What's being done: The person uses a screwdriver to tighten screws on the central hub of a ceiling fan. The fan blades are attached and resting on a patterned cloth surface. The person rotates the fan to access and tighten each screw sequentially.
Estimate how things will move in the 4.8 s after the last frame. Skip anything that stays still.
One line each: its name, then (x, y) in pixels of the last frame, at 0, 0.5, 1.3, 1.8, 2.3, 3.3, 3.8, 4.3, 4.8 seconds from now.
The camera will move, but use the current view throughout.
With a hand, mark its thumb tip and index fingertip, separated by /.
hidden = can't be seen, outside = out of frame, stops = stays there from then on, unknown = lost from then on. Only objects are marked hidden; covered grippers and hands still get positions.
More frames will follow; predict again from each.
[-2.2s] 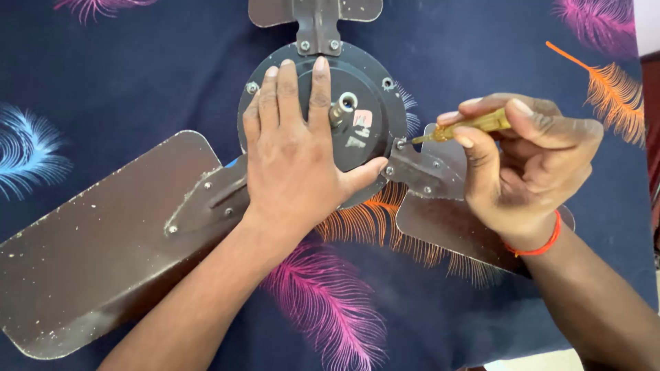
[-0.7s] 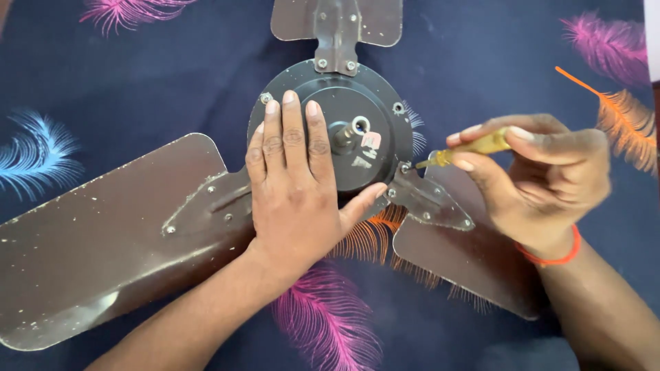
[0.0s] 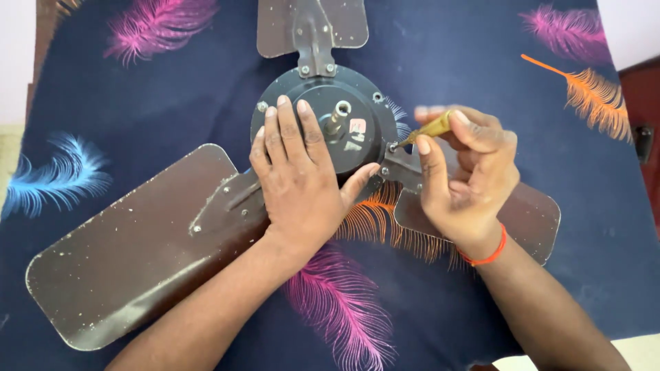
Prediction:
yellow-handled screwdriver: (431, 130) (439, 121) (427, 117) (425, 116) (416, 122) (427, 122) (424, 121) (426, 112) (425, 113)
left hand: (373, 165)/(300, 101) (356, 165)/(307, 102) (353, 165)/(310, 103) (352, 167)/(309, 108) (353, 163)/(313, 111) stops
right hand: (423, 138)/(457, 119) (433, 124)/(471, 105) (420, 122)/(454, 95) (418, 123)/(451, 94) (412, 130)/(440, 99) (417, 123)/(453, 96) (415, 124)/(450, 100) (429, 119)/(458, 91) (421, 119)/(453, 91)

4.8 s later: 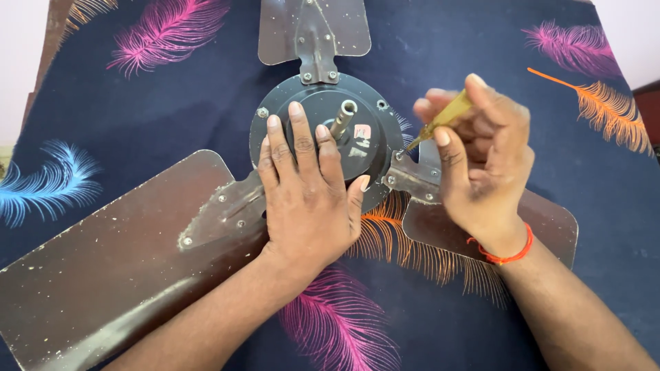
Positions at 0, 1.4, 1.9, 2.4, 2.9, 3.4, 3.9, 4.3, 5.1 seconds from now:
yellow-handled screwdriver: (442, 120) (460, 122) (450, 125) (448, 129) (456, 125) (454, 126) (450, 126) (437, 133) (442, 124)
right hand: (438, 128)/(475, 94) (441, 124)/(491, 76) (435, 132)/(476, 80) (424, 127)/(470, 91) (437, 125)/(489, 84) (437, 127)/(497, 83) (435, 130)/(481, 89) (417, 134)/(466, 91) (447, 126)/(479, 98)

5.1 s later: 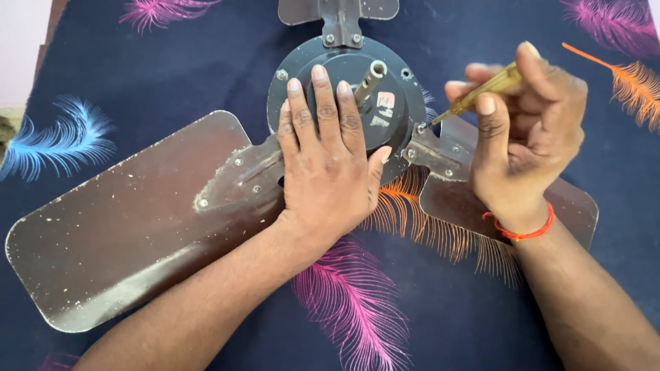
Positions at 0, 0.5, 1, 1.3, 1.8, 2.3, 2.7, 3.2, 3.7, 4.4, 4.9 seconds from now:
right hand: (482, 97)/(522, 68) (463, 96)/(524, 63) (463, 96)/(521, 56) (467, 100)/(516, 53) (468, 99)/(517, 55) (467, 97)/(523, 58) (461, 96)/(523, 57) (461, 103)/(527, 55) (467, 95)/(530, 49) (464, 99)/(525, 48) (459, 96)/(516, 51)

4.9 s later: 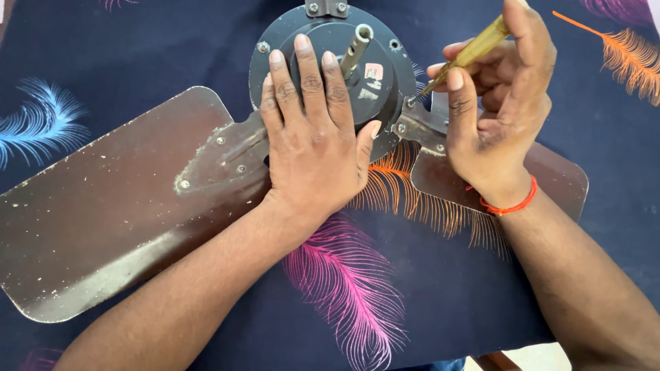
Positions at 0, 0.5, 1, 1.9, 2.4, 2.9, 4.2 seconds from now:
yellow-handled screwdriver: (464, 59) (463, 59) (463, 61) (463, 59) (462, 59) (474, 67) (461, 77)
left hand: (374, 126)/(324, 56) (375, 125)/(322, 55) (374, 125)/(322, 56) (374, 125)/(322, 56) (373, 127)/(321, 56) (372, 122)/(321, 48) (375, 115)/(315, 36)
right hand: (451, 66)/(512, 14) (452, 67)/(511, 16) (448, 67)/(511, 21) (448, 56)/(510, 23) (447, 57)/(507, 21) (458, 77)/(533, 21) (440, 89)/(499, 34)

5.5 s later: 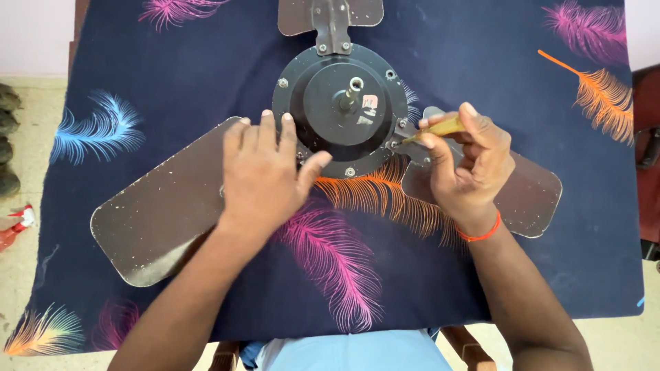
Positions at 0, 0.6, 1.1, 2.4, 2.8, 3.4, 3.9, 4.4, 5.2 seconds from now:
yellow-handled screwdriver: (435, 130) (437, 137) (437, 135) (422, 120) (429, 117) (420, 119) (417, 120) (432, 123) (383, 150)
left hand: (327, 156)/(286, 114) (285, 141)/(268, 138) (288, 138)/(271, 136) (333, 166)/(276, 105) (333, 165)/(286, 110) (339, 166)/(283, 109) (338, 169)/(284, 109) (341, 174)/(285, 108) (340, 176)/(285, 109)
right hand: (421, 137)/(466, 108) (429, 137)/(471, 116) (434, 143)/(476, 119) (422, 130)/(449, 92) (424, 122)/(456, 91) (420, 131)/(443, 96) (421, 125)/(437, 93) (424, 129)/(457, 96) (382, 159)/(405, 124)

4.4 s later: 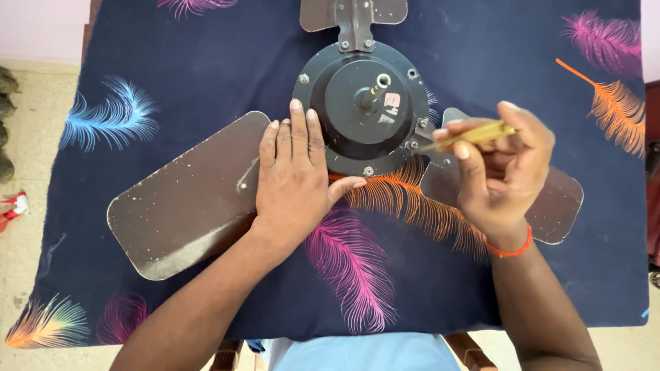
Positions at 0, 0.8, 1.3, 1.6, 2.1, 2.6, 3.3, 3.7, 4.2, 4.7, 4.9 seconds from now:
yellow-handled screwdriver: (467, 137) (414, 163) (411, 161) (405, 153) (404, 155) (395, 169) (410, 157) (411, 161) (410, 160) (399, 170) (399, 171)
right hand: (457, 142)/(498, 112) (410, 170)/(442, 139) (403, 169)/(433, 135) (401, 161)/(423, 120) (401, 162)/(422, 124) (396, 173)/(416, 150) (409, 163)/(433, 129) (410, 167)/(433, 136) (410, 166)/(432, 132) (405, 168)/(410, 145) (403, 173)/(414, 147)

